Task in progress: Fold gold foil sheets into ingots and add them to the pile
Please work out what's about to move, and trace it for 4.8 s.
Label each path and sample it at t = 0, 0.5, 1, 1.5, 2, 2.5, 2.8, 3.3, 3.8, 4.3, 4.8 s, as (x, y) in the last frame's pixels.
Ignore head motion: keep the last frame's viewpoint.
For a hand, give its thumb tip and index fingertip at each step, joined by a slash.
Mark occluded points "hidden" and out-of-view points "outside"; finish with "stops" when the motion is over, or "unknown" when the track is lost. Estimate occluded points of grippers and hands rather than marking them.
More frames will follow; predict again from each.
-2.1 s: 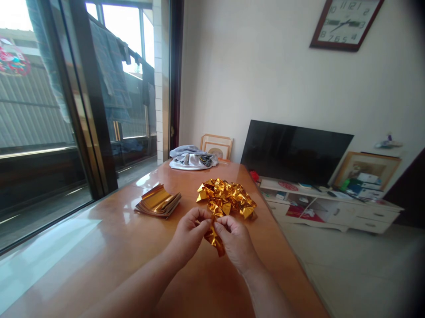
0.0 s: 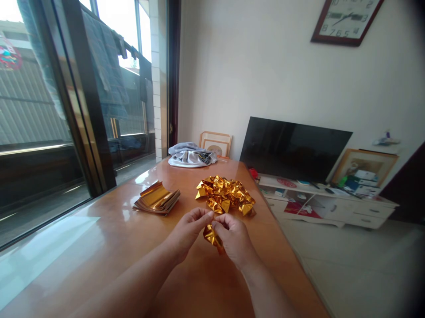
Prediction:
folded gold foil ingot: (212, 236) (211, 237) (212, 237) (208, 226) (213, 232) (214, 228) (212, 240) (213, 230) (212, 223) stops
left hand: (212, 214)/(213, 221) (211, 216)/(209, 228) (216, 217)/(211, 227) (202, 207)/(202, 216) (216, 218)/(211, 227) (213, 214)/(209, 222) (223, 232)/(217, 241) (218, 221)/(213, 228) (218, 217)/(214, 224) (220, 218)/(218, 225) (221, 218)/(217, 225)
right hand: (212, 220)/(213, 227) (212, 223)/(214, 230) (211, 223)/(213, 231) (216, 224)/(217, 229) (219, 227)/(222, 233) (227, 222)/(230, 227) (224, 231)/(224, 234) (228, 213)/(226, 217) (220, 219)/(217, 217) (222, 218)/(218, 221) (220, 220)/(217, 222)

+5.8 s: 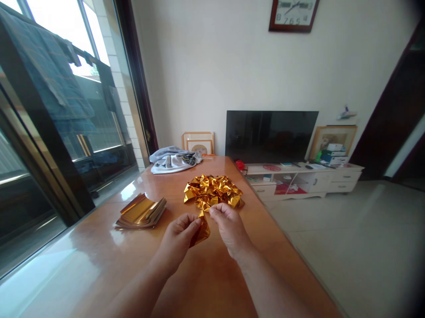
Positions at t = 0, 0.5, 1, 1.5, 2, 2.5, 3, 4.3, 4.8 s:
folded gold foil ingot: (202, 229) (204, 233) (203, 236) (209, 225) (207, 222) (203, 220) (202, 215) (198, 214) (197, 217)
left hand: (205, 220)/(202, 227) (207, 221)/(205, 231) (207, 224)/(205, 232) (205, 226)/(206, 226) (198, 231)/(202, 218) (194, 223)/(196, 229) (191, 220)/(194, 224) (191, 222)/(191, 215) (190, 221)/(191, 219)
right hand: (212, 209)/(210, 214) (206, 217)/(206, 220) (208, 216)/(209, 222) (217, 206)/(218, 213) (217, 206)/(219, 213) (216, 207)/(216, 212) (215, 208)/(216, 208) (209, 218)/(212, 213) (206, 220)/(208, 217)

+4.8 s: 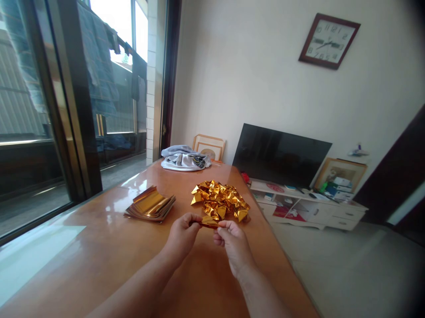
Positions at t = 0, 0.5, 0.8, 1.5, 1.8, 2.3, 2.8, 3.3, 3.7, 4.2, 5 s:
folded gold foil ingot: (209, 223) (209, 221) (208, 222) (208, 225) (208, 226) (207, 226) (206, 225) (207, 226) (207, 227) (206, 228) (212, 232)
left hand: (202, 224)/(203, 223) (202, 226)/(202, 219) (202, 227)/(203, 219) (203, 227)/(205, 222) (203, 227)/(207, 225) (203, 231)/(209, 224) (201, 230)/(207, 224) (202, 229)/(206, 224) (201, 230)/(206, 224) (201, 232)/(208, 227) (203, 235)/(210, 226)
right hand: (218, 228)/(219, 225) (217, 227)/(216, 218) (216, 228)/(213, 221) (215, 231)/(210, 223) (216, 231)/(211, 223) (216, 229)/(214, 230) (216, 230)/(211, 226) (215, 230)/(211, 230) (214, 232)/(214, 233) (215, 231)/(216, 235) (222, 237)/(221, 227)

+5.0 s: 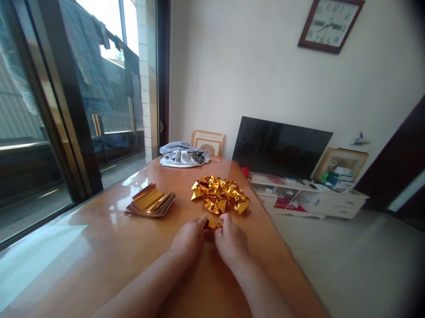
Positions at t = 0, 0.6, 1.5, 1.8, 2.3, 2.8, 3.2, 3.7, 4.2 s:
folded gold foil ingot: (212, 225) (214, 220) (213, 220) (212, 219) (213, 221) (212, 216) (213, 216) (212, 216) (211, 219)
left hand: (204, 229)/(210, 219) (205, 213)/(212, 213) (205, 212)/(210, 216) (201, 211)/(207, 215) (203, 210)/(210, 218) (203, 212)/(209, 215) (204, 211)/(209, 216) (205, 212)/(207, 216) (203, 218)/(201, 220)
right hand: (223, 230)/(221, 220) (226, 224)/(225, 221) (224, 216)/(223, 219) (225, 213)/(225, 219) (226, 212)/(224, 218) (225, 215)/(223, 218) stops

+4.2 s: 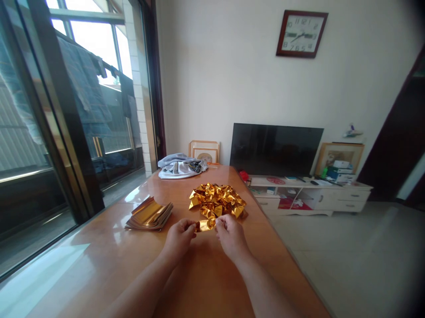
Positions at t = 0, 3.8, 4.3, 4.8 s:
left hand: (199, 225)/(198, 228) (160, 214)/(155, 220) unknown

